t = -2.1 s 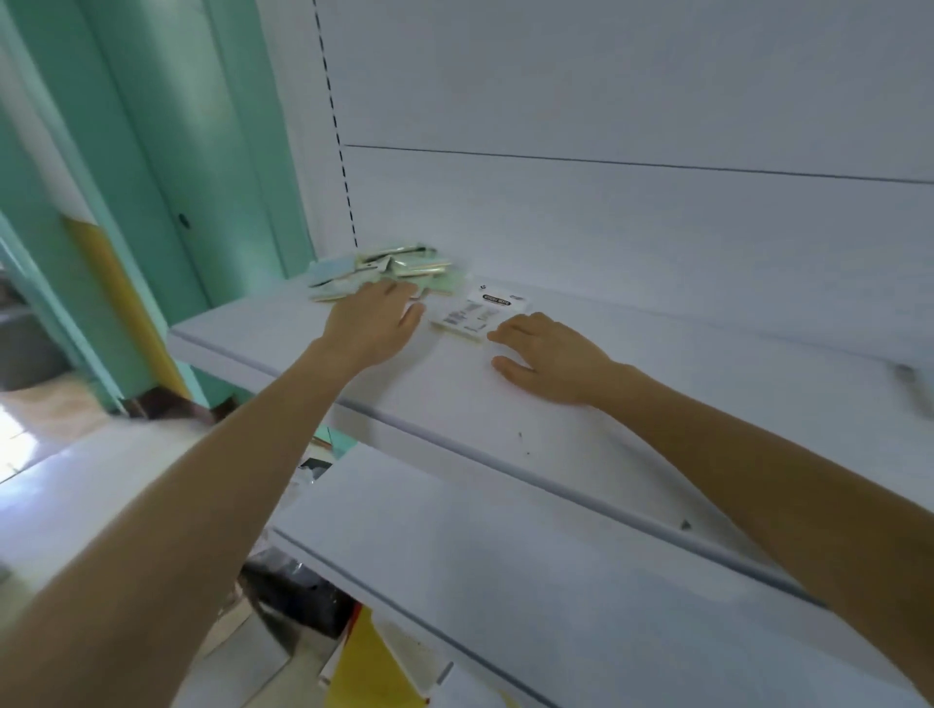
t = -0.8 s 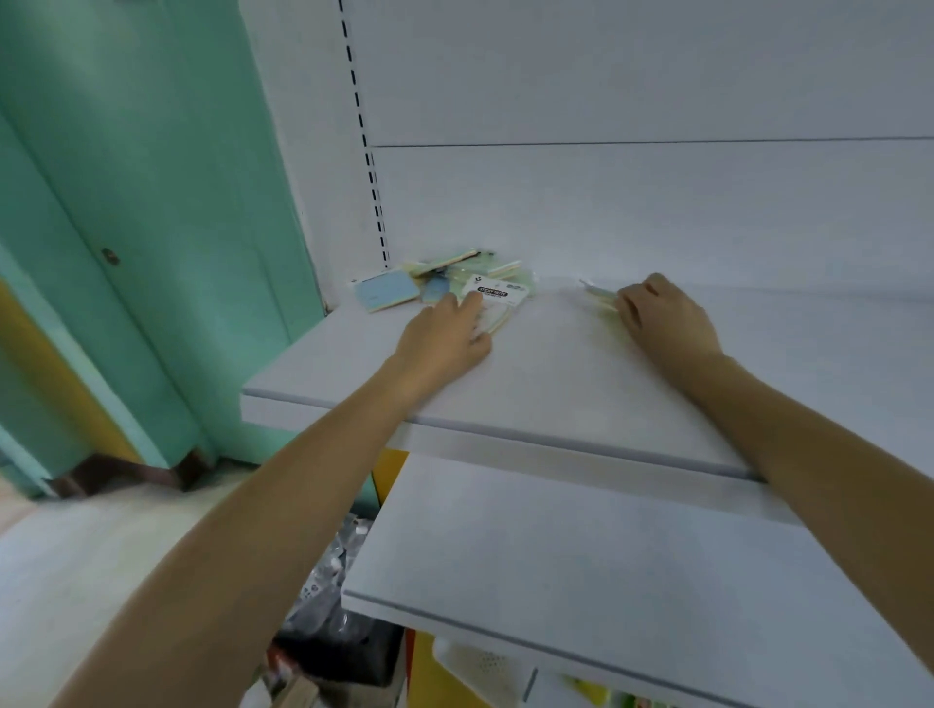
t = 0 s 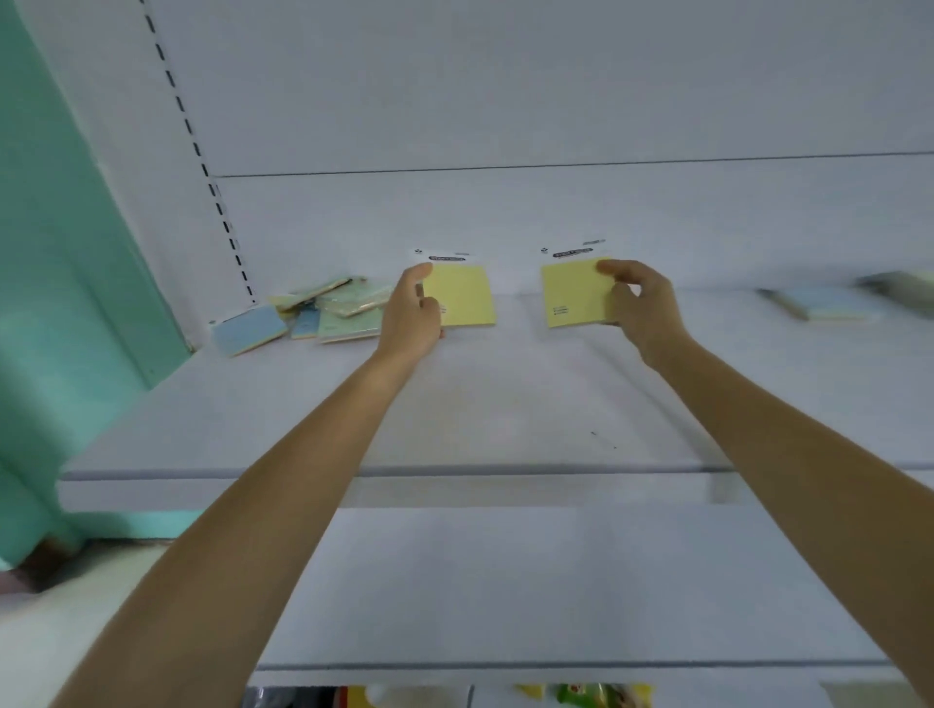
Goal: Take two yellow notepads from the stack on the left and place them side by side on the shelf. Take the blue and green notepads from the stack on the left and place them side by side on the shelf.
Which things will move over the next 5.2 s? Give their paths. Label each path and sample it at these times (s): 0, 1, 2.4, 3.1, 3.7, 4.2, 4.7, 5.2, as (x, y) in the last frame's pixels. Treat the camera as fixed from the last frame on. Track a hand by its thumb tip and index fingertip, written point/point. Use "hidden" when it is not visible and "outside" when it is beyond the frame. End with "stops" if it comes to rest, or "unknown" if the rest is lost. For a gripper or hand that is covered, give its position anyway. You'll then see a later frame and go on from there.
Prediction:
yellow notepad: (458, 292) outside hidden hidden hidden hidden hidden hidden
yellow notepad: (578, 289) outside outside outside stops
blue notepad: (248, 328) (248, 328) (248, 328) (248, 328) (248, 328) (248, 328) (282, 326) (304, 328)
green notepad: hidden hidden hidden hidden (380, 294) (380, 294) (372, 296) (413, 304)
left hand: (421, 300)/(429, 263) outside outside (808, 317)/(761, 305) (475, 364)/(451, 365) (288, 324)/(269, 311) (275, 325)/(271, 329) (290, 341)/(293, 314)
right hand: (622, 290)/(596, 269) outside outside (931, 378)/(855, 368) (574, 386)/(538, 368) (410, 298)/(395, 278) (376, 296)/(383, 298) (416, 310)/(415, 302)

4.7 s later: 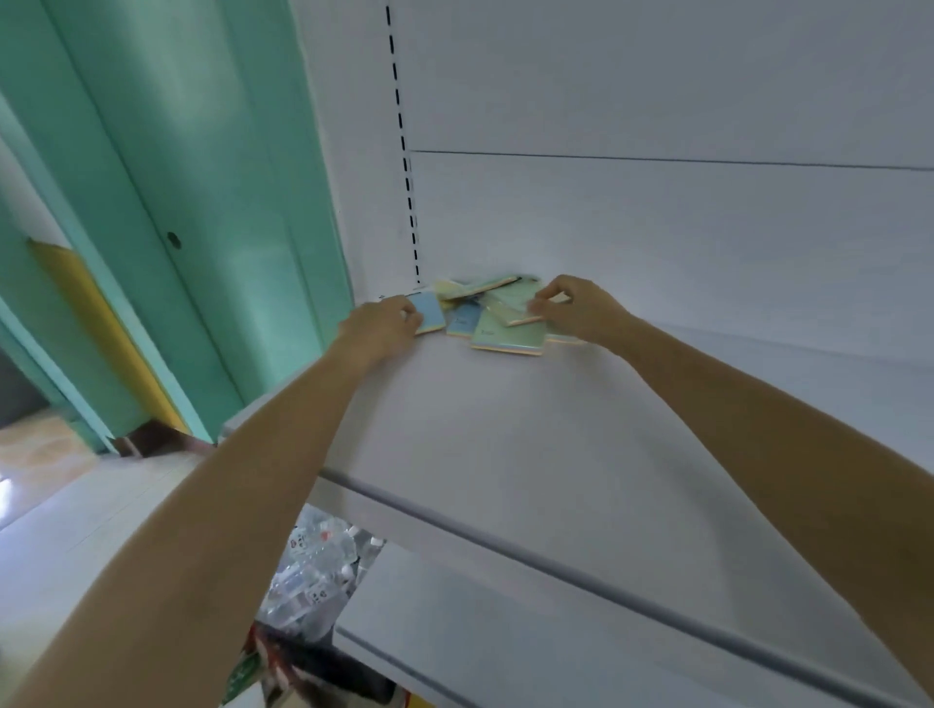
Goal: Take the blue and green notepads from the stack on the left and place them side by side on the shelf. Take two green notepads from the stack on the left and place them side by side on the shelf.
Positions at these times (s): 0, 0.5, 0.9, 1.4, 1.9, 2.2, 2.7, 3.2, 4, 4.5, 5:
blue notepad: (422, 312) (440, 321) (457, 276) (763, 352) outside outside outside stops
green notepad: (521, 301) (567, 320) (586, 335) outside outside outside outside outside outside outside outside
left hand: (414, 314)/(410, 315) (424, 335)/(434, 307) (423, 282)/(442, 251) (729, 355)/(750, 317) outside outside outside outside unknown
right hand: (526, 303)/(533, 306) (569, 329)/(569, 319) (620, 347)/(601, 312) outside outside outside outside unknown

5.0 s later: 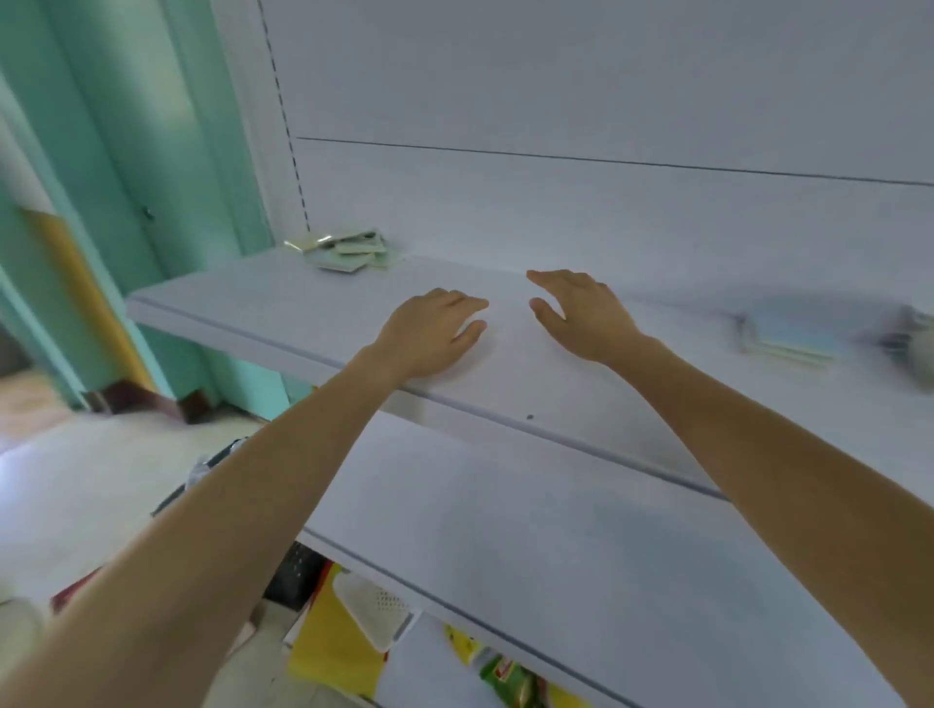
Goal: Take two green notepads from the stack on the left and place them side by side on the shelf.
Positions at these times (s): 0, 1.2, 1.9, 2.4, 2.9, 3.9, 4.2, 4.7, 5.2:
green notepad: hidden (331, 235) (334, 236) (323, 252) (369, 244) (857, 315) outside outside outside
green notepad: hidden (359, 250) (393, 257) (408, 266) (448, 266) outside outside outside outside
left hand: (480, 320)/(483, 297) (331, 245)/(332, 244) (336, 256)/(332, 233) (310, 242)/(321, 238) (351, 239)/(366, 220) (812, 309)/(829, 267) outside outside outside
right hand: (536, 298)/(531, 268) (353, 248)/(362, 254) (386, 264)/(392, 245) (408, 263)/(412, 252) (457, 274)/(464, 252) outside outside outside outside

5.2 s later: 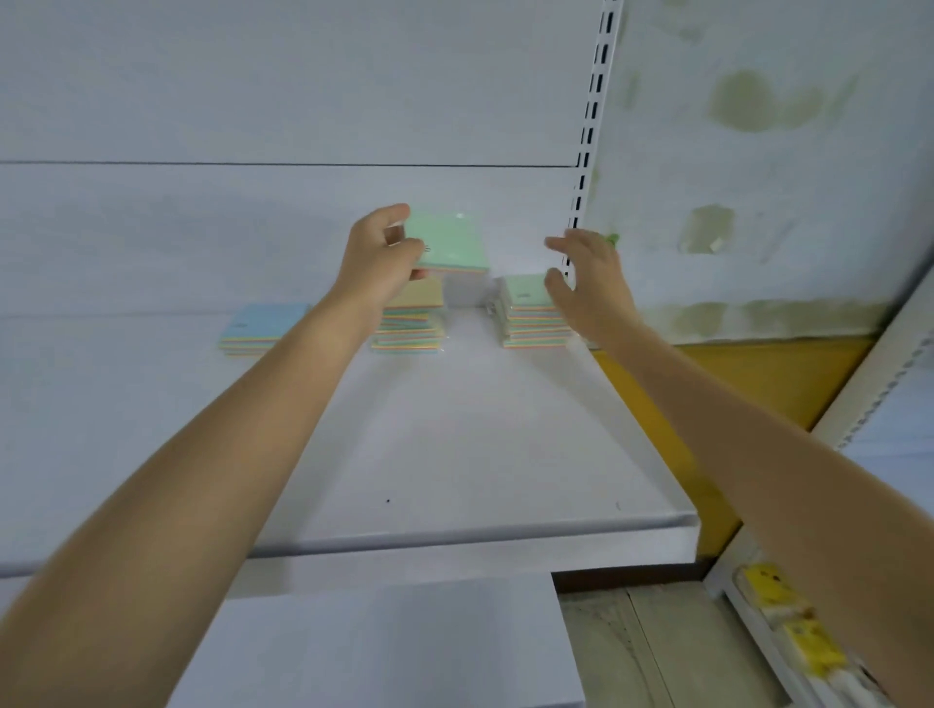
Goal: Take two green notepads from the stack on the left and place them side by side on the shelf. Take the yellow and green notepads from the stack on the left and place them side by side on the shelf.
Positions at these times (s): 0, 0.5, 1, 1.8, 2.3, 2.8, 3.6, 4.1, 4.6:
green notepad: (445, 241) (539, 280) (546, 285) stops
left hand: (417, 246)/(410, 210) (521, 279)/(515, 271) (539, 294)/(524, 269) (19, 300)/(28, 273) outside outside outside outside outside
right hand: (555, 269)/(551, 240) (512, 396)/(516, 363) (514, 392)/(518, 361) (97, 375)/(112, 346) outside outside outside outside outside

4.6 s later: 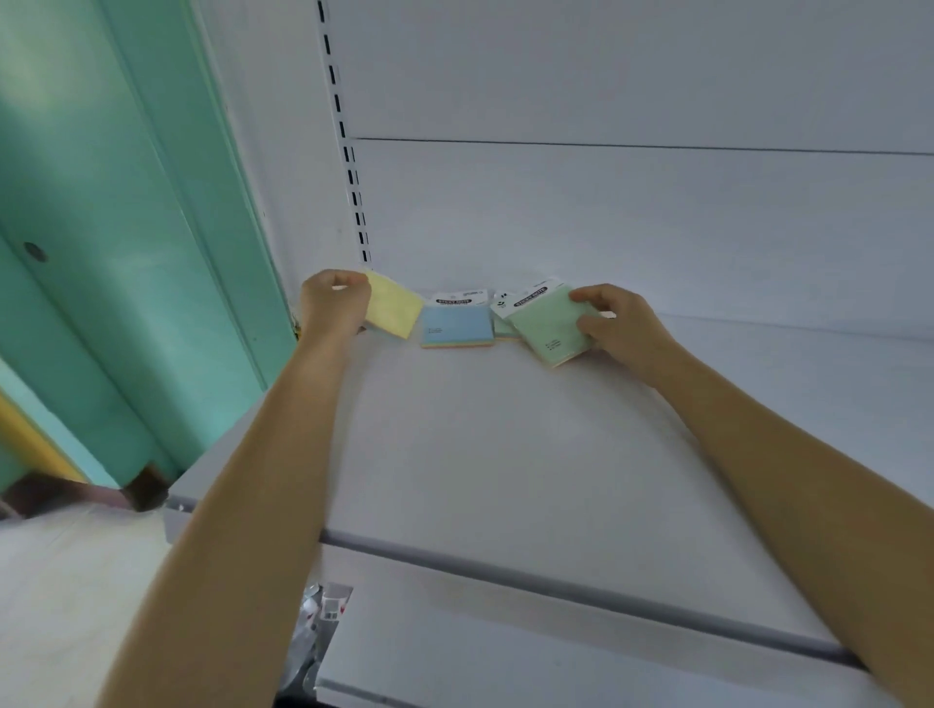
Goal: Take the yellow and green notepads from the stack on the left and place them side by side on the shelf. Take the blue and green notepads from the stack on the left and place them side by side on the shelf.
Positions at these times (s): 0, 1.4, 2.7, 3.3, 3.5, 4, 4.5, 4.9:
yellow notepad: (390, 304) outside outside outside stops
green notepad: (550, 321) outside outside outside stops
left hand: (355, 289)/(369, 278) outside outside outside outside outside (663, 418)/(624, 382) (445, 328)/(425, 305)
right hand: (581, 319)/(567, 294) outside outside outside outside outside (722, 374)/(679, 333) (536, 294)/(523, 277)

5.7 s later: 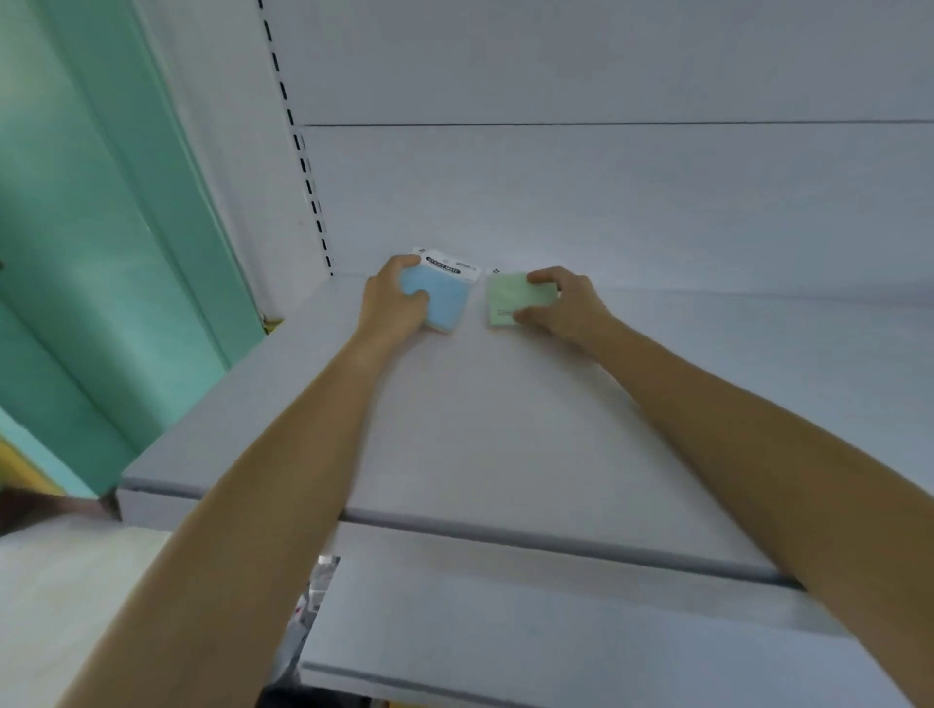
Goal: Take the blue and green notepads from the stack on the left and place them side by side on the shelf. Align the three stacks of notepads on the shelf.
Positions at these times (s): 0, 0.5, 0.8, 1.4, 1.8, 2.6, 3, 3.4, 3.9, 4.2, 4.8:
blue notepad: (439, 292) (620, 261) (891, 310) outside outside outside outside outside outside outside outside
green notepad: (520, 298) (712, 308) outside outside outside outside outside outside outside stops
left hand: (412, 295)/(415, 261) (590, 271)/(595, 231) (861, 325)/(858, 276) outside outside outside outside outside outside outside outside
right hand: (512, 314)/(527, 278) (756, 317)/(742, 281) outside outside outside outside outside outside outside outside outside

